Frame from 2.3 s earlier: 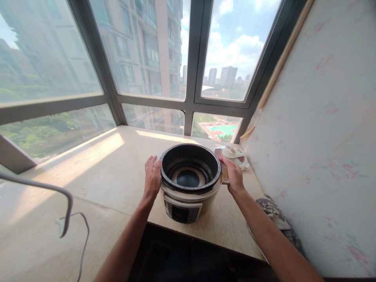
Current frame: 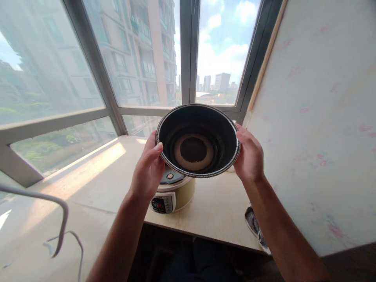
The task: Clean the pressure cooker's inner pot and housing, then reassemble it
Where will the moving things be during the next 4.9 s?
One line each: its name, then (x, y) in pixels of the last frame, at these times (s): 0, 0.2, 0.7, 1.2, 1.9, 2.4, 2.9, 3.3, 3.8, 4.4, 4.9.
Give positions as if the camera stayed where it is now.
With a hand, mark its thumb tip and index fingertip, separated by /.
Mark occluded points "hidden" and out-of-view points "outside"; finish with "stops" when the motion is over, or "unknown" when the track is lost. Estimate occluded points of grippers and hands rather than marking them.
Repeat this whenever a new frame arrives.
black and copper inner pot: (198, 141) (231, 147) (247, 171) (233, 178) (229, 181) (228, 185) (227, 189) (228, 190) (230, 190) (233, 193) (231, 193)
purple and white cloth: (256, 227) (256, 227) (256, 227) (256, 227) (256, 227) (256, 227) (268, 213) (280, 211) (286, 182) (213, 178) (221, 171)
left hand: (164, 142)/(169, 130) (209, 155)/(206, 132) (239, 177)/(225, 155) (225, 183)/(214, 167) (221, 184)/(207, 170) (214, 189)/(204, 172) (209, 191)/(203, 174) (210, 190)/(205, 173) (208, 188)/(205, 174) (202, 179)/(208, 177) (211, 190)/(210, 178)
right hand: (236, 131)/(227, 124) (269, 140)/(263, 133) (274, 164)/(270, 158) unknown

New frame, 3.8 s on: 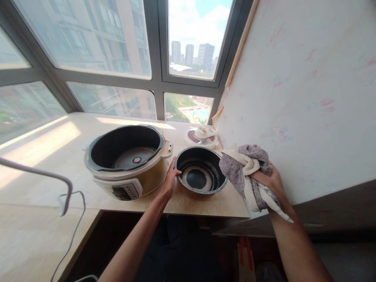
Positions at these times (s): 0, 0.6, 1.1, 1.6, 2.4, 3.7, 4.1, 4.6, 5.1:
purple and white cloth: (250, 176) (182, 165) (196, 158) (218, 175) (198, 184) (195, 183) (191, 175) (208, 180) (200, 176)
left hand: (179, 170)/(177, 156) (172, 162)/(180, 159) (182, 172)/(182, 159) stops
right hand: (241, 168)/(245, 159) (181, 166)/(179, 150) (198, 157)/(193, 145) (213, 176)/(209, 171) (185, 178)/(182, 174) (187, 184)/(182, 180) (188, 170)/(183, 164) (200, 174)/(198, 171) unknown

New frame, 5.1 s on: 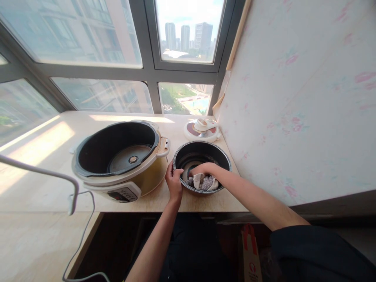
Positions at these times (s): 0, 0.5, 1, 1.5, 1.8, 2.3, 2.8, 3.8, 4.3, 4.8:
purple and white cloth: (202, 172) (195, 169) (216, 177) (221, 192) (222, 162) (195, 157) (188, 162) (204, 174) (199, 179) (201, 169)

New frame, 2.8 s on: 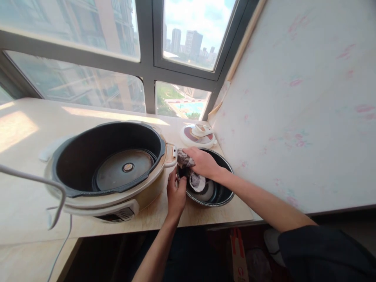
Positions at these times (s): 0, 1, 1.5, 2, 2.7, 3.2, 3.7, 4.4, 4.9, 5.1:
purple and white cloth: (192, 171) (204, 182) (200, 188) (202, 177) (204, 164) (196, 187) (198, 175) (199, 159) (206, 170) (199, 171)
right hand: (190, 163)/(181, 151) (197, 180)/(195, 168) (188, 181)/(183, 179) unknown

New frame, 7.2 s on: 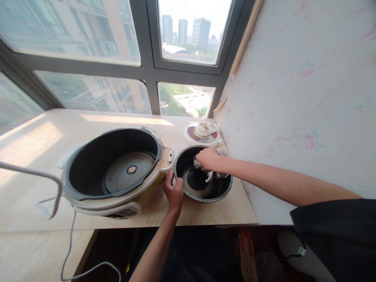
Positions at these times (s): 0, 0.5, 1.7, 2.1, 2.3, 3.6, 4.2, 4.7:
black and copper inner pot: (203, 174) (202, 173) (205, 175) (207, 180) (205, 183) (212, 193) (208, 191) (211, 202)
purple and white cloth: (210, 168) hidden (254, 214) (227, 219) (228, 216) (253, 206) (237, 225) (254, 209)
left hand: (180, 178)/(178, 166) (179, 176)/(177, 165) (205, 200)/(210, 198) (208, 194)/(214, 198) (206, 192)/(213, 195) (216, 195)/(216, 196) (207, 186)/(210, 197) (206, 186)/(195, 203)

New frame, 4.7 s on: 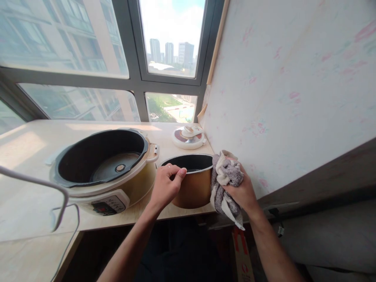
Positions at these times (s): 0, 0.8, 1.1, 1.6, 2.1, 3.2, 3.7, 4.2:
purple and white cloth: (227, 185) (213, 191) (222, 185) (230, 175) (232, 175) (213, 193) (221, 169) (224, 176)
left hand: (185, 168)/(176, 184) (179, 166)/(169, 179) (179, 167)/(169, 180) (176, 170)/(169, 184) (176, 168)/(173, 181) (192, 175)/(188, 184) (170, 170)/(167, 182) (175, 169)/(174, 179)
right hand: (219, 179)/(223, 158) (208, 197)/(210, 176) (216, 185)/(211, 167) (220, 170)/(219, 157) (221, 170)/(221, 163) (209, 182)/(214, 168) (215, 161)/(214, 159) (217, 170)/(217, 168)

